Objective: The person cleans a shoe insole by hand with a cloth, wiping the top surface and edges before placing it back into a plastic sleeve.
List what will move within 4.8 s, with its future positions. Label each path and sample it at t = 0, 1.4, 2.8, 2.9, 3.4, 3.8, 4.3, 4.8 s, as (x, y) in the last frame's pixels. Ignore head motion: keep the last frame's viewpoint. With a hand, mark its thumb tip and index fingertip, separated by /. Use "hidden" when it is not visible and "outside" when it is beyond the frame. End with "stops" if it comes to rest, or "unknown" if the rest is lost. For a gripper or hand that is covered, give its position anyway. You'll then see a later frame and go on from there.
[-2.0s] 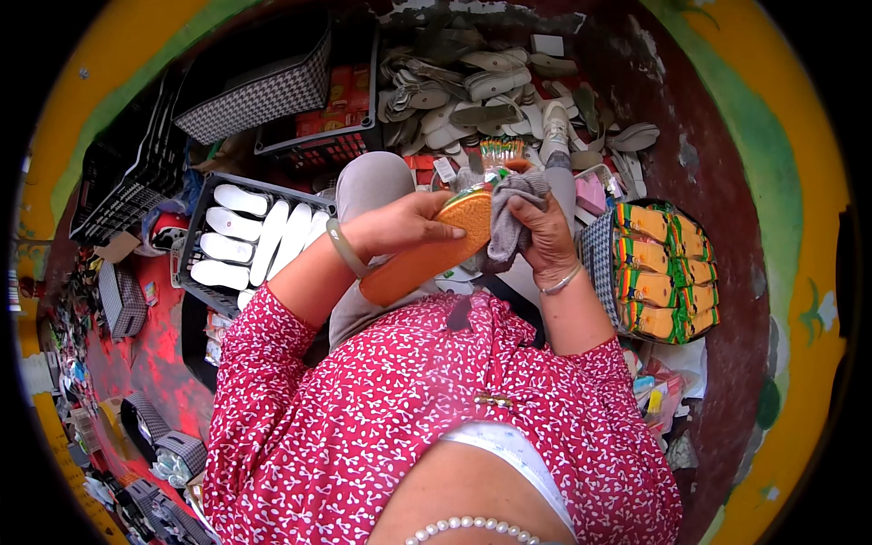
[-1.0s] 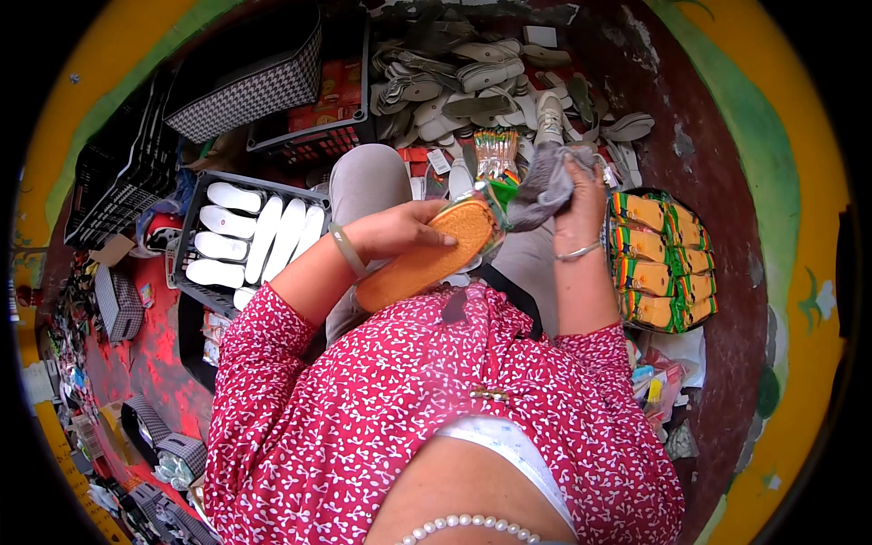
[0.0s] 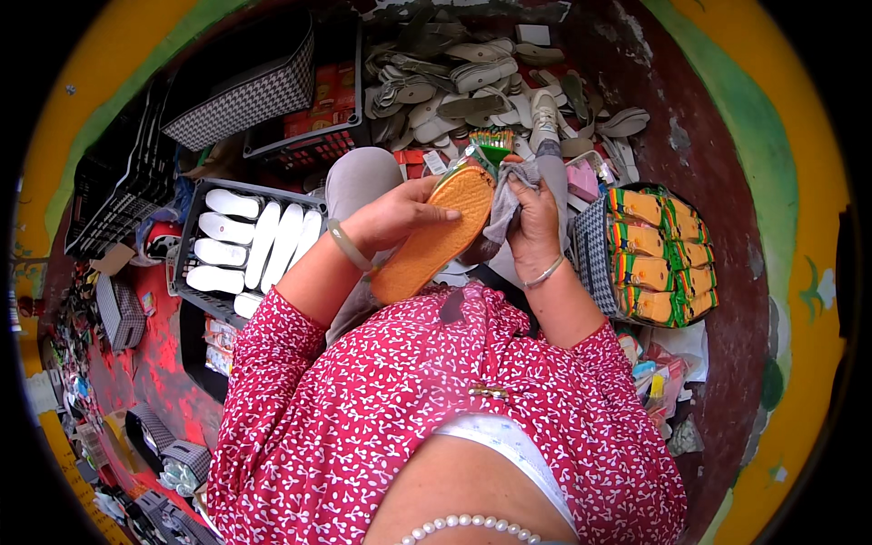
orange insoles in colorful plastic sleeve: (435, 233) (428, 221) (434, 219) (426, 187) (494, 180) (462, 202) (460, 181) (468, 209)
grey cloth: (505, 204) (502, 193) (528, 172) (527, 172) (507, 223) (506, 223) (522, 152) (463, 168)
left hand: (457, 214)/(468, 191) (446, 198)/(456, 175) (451, 195)/(458, 171) (440, 173)/(437, 146) (487, 201)/(498, 156) (452, 188)/(477, 158) (454, 201)/(472, 139) (462, 219)/(487, 164)
right hand: (517, 173)/(515, 159) (527, 162)/(505, 140) (563, 147)/(552, 141) (548, 150)/(531, 145) (527, 170)/(512, 155) (515, 169)/(505, 151) (531, 155)/(528, 118) (470, 168)/(474, 128)

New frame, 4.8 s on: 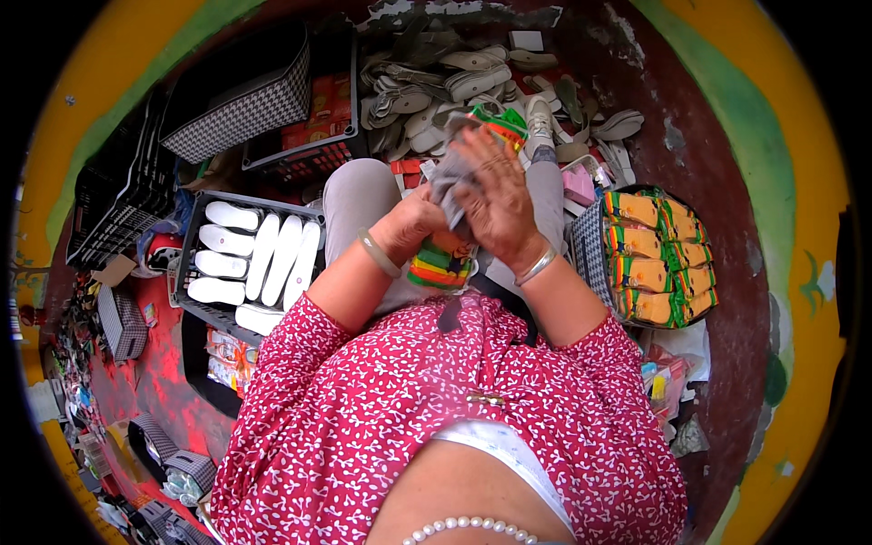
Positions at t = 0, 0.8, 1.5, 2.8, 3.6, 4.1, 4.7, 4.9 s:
orange insoles in colorful plastic sleeve: (463, 218) (468, 203) (460, 203) (448, 186) (461, 213) (455, 204) (460, 205) (430, 152)
grey cloth: (456, 177) (513, 152) (459, 133) (437, 168) (458, 135) (458, 142) (458, 137) (418, 214)
left hand: (458, 228)/(481, 173) (449, 236)/(472, 148) (423, 150)/(465, 142) (402, 143)/(452, 129) (419, 156)/(474, 150) (426, 157)/(461, 146) (420, 152)/(477, 147) (385, 141)/(430, 129)
right hand: (463, 178)/(467, 138) (511, 145)/(511, 128) (461, 146)/(465, 117) (446, 176)/(448, 138) (454, 128)/(464, 103) (458, 141)/(464, 115) (459, 124)/(465, 97) (425, 211)/(415, 174)

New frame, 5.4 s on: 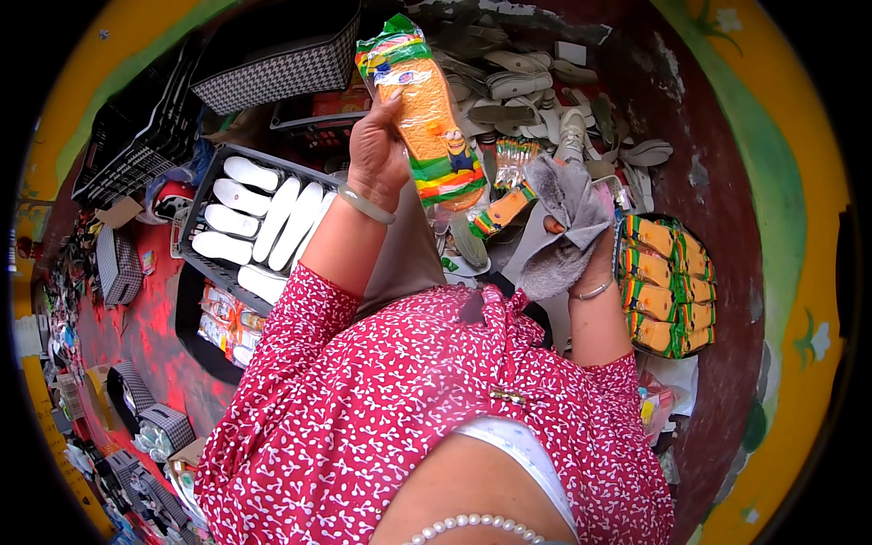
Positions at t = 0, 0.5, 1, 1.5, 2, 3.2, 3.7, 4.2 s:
orange insoles in colorful plastic sleeve: (426, 120) (467, 134) (446, 150) (459, 157) (467, 162) (415, 121) (464, 135) (508, 186)
grey cloth: (567, 225) (486, 233) (497, 251) (507, 249) (508, 248) (532, 249) (502, 167) (565, 139)
left hand: (401, 98)/(414, 75) (451, 120)/(455, 91) (414, 82)/(444, 72) (450, 114)/(468, 88) (450, 107)/(471, 94) (413, 111)/(427, 93) (479, 146)/(491, 136) (510, 210)/(530, 182)
right hand: (582, 191)/(556, 173) (472, 206)/(465, 189) (486, 235)/(475, 218) (505, 227)/(506, 213) (505, 223)/(508, 212) (536, 217)/(528, 199) (523, 176)/(546, 131) (580, 132)/(580, 106)

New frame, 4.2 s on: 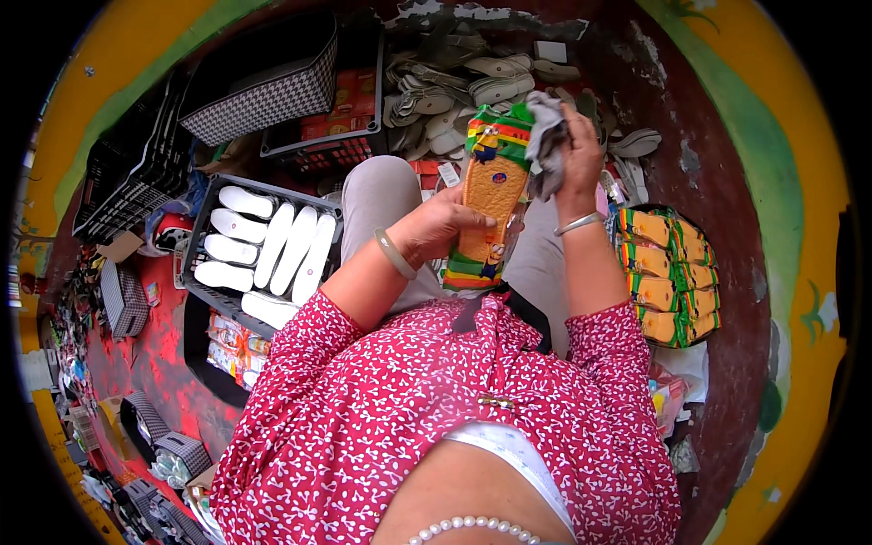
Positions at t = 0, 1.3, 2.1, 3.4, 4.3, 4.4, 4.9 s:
orange insoles in colorful plastic sleeve: (490, 196) (496, 207) (444, 161) (496, 148) (471, 156) (477, 188) (466, 150)
grey cloth: (545, 142) (526, 135) (449, 214) (519, 252) (462, 180) (479, 155) (456, 185)
left hand: (495, 220)/(513, 189) (497, 234)/(512, 194) (402, 130)/(454, 125) (448, 138)/(438, 118) (450, 152)/(480, 147) (461, 158)/(488, 148) (445, 139)/(474, 131)
right hand: (559, 133)/(556, 107) (534, 124)/(530, 108) (459, 218)/(445, 203) (501, 202)/(497, 199) (475, 207)/(471, 169) (489, 188)/(485, 150) (481, 208)/(466, 181)

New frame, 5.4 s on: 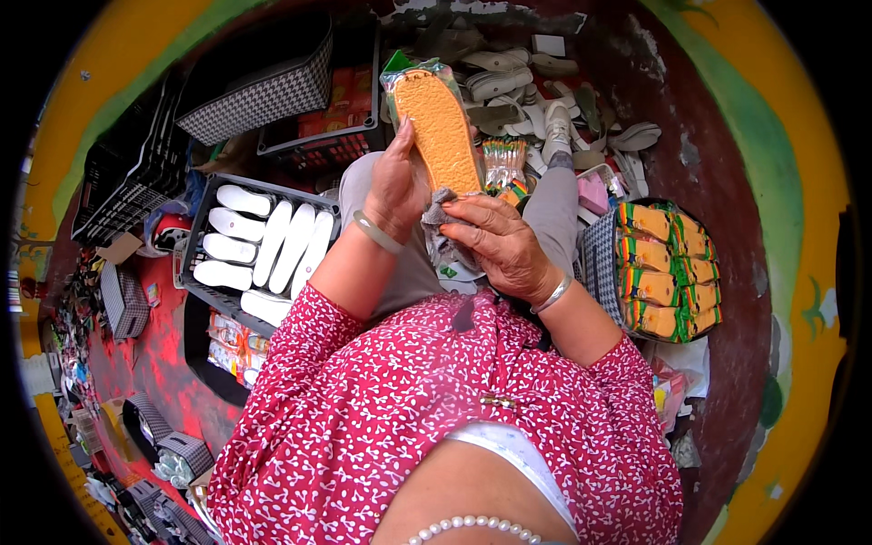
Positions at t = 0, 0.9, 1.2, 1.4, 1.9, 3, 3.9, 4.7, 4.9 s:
orange insoles in colorful plastic sleeve: (444, 153) (504, 196) (552, 217) (576, 229) (736, 249) (702, 246) (697, 245) (692, 245) (688, 243)
grey cloth: (440, 218) hidden hidden hidden (447, 185) (429, 202) (416, 211) stops
left hand: (408, 119)/(449, 111) (454, 154)/(484, 159) (482, 163)/(510, 175) (498, 162)/(526, 185) (439, 137)/(471, 157) (420, 161)/(444, 177) (408, 166)/(434, 180) (401, 168)/(426, 183) (405, 170)/(428, 185)
right hand: (466, 237)/(450, 222) (498, 185)/(499, 166) (522, 221)/(516, 198) (537, 234)/(536, 211) (711, 253)/(709, 251) (686, 258)/(683, 263) (669, 242)/(679, 251) (687, 240)/(700, 249) (684, 238)/(696, 248)

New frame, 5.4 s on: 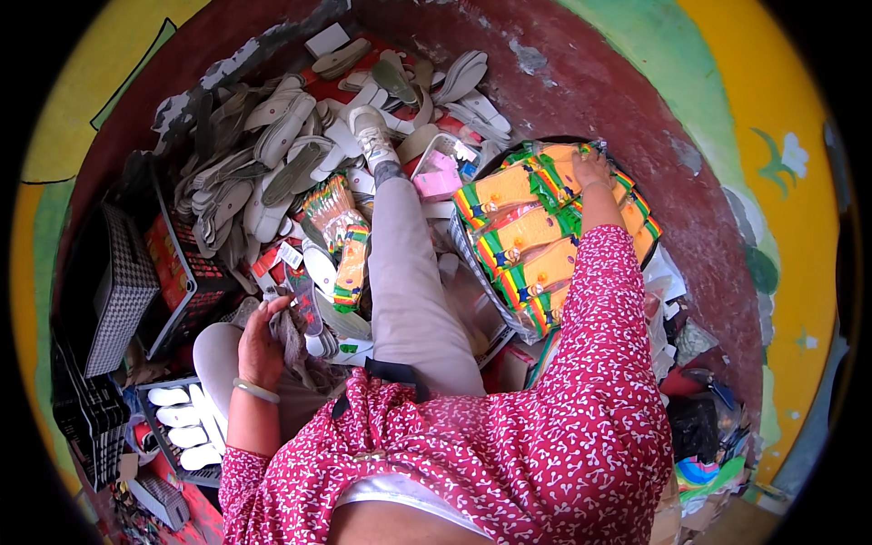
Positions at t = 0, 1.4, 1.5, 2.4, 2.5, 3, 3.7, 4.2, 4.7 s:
grey cloth: (289, 334) (281, 337) (281, 337) (282, 334) (283, 333) (285, 333) (284, 334) (284, 324) (317, 301)
right hand: (575, 150)/(595, 149) (549, 182)/(560, 155) (548, 183)/(558, 156) (470, 205)/(475, 191) (472, 210)/(476, 195) (524, 173)/(546, 152) (537, 176)/(554, 159) (470, 176)/(477, 158) (315, 312)/(307, 277)

